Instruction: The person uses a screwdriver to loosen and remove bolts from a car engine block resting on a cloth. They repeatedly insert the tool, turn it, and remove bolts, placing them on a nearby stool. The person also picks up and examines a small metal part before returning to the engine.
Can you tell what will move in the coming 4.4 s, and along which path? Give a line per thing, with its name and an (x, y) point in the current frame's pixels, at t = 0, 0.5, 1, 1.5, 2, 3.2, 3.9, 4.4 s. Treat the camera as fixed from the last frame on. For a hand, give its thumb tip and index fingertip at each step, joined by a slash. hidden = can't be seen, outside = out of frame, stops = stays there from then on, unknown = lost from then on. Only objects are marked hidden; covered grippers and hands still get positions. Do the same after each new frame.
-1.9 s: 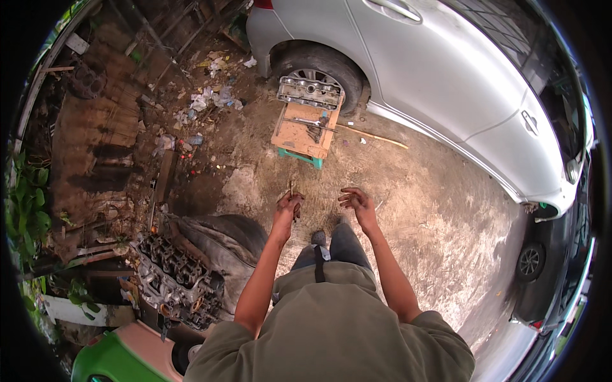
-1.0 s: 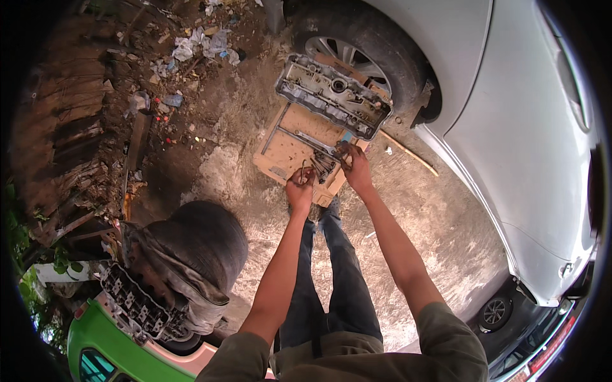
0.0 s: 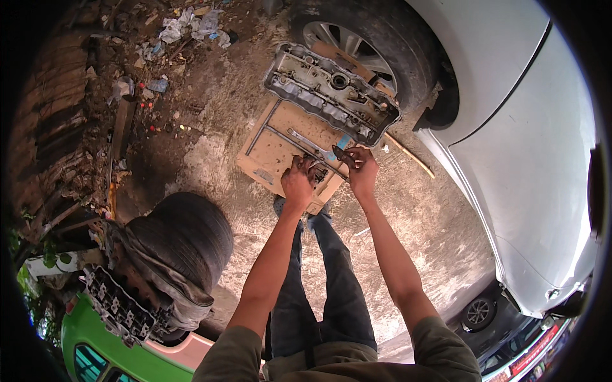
small grey metal cover plate: (342, 156) (341, 160) (280, 203) (192, 259) (113, 224) (65, 248) (79, 271) (86, 286)
long dark metal bolts: (312, 167) (286, 168) (223, 244) (176, 280) (110, 253) (80, 265) (82, 277) (81, 279)
left hand: (313, 169)/(311, 160) (295, 168)/(289, 165) (237, 239)/(234, 232) (185, 274)/(184, 273) (107, 245)/(113, 245) (73, 255)/(77, 255) (77, 273)/(80, 272) (83, 284)/(85, 282)
right hand: (345, 159)/(347, 151) (344, 161)/(347, 155) (289, 206)/(289, 191) (189, 256)/(182, 248) (109, 223)/(110, 213) (60, 249)/(68, 251) (75, 271)/(79, 269) (82, 287)/(87, 283)

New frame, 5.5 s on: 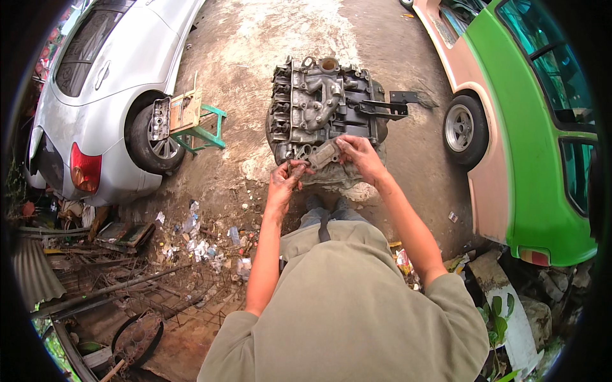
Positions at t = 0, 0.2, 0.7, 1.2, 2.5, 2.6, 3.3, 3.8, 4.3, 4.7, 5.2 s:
small grey metal cover plate: (324, 155) (328, 155) (325, 152) (323, 151) (316, 142) (316, 143) (302, 156) (306, 173) (321, 169) (319, 165) hidden
long dark metal bolts: (288, 170) (299, 165) (300, 162) (301, 163) hidden hidden (344, 171) (355, 168) (360, 156) (357, 167) hidden
left hand: (305, 165)/(306, 163) (315, 164)/(315, 162) (315, 155)/(311, 156) (316, 159)/(311, 159) (305, 147)/(316, 153) (307, 148)/(317, 158) (295, 163)/(298, 166) (312, 172)/(305, 167) (324, 167)/(317, 164) (323, 161)/(318, 158) (318, 157)/(310, 154)
right hand: (336, 142)/(330, 146) (323, 142)/(325, 145) (329, 129)/(323, 138) (338, 153)/(333, 146) (320, 162)/(328, 153) (318, 161)/(325, 154) (337, 171)/(334, 161) (346, 170)/(346, 167) (354, 163)/(352, 158) (351, 173)/(350, 167) (339, 159)/(337, 157)

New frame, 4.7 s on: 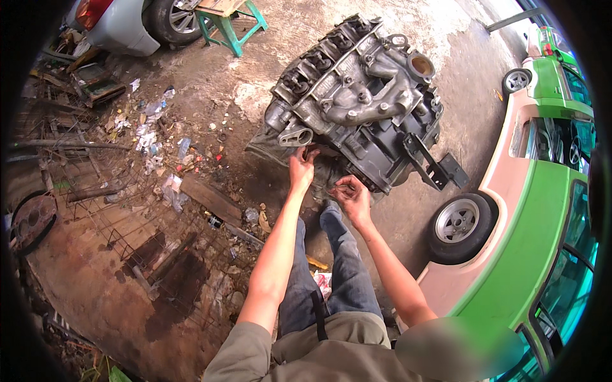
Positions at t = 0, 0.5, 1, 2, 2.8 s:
left hand: (316, 152)/(314, 144) (315, 142)/(309, 133) (322, 142)/(313, 133) (325, 139)/(320, 135) (328, 141)/(318, 133)
right hand: (334, 190)/(338, 184) (334, 165)/(334, 160) (337, 156)/(339, 151) stops

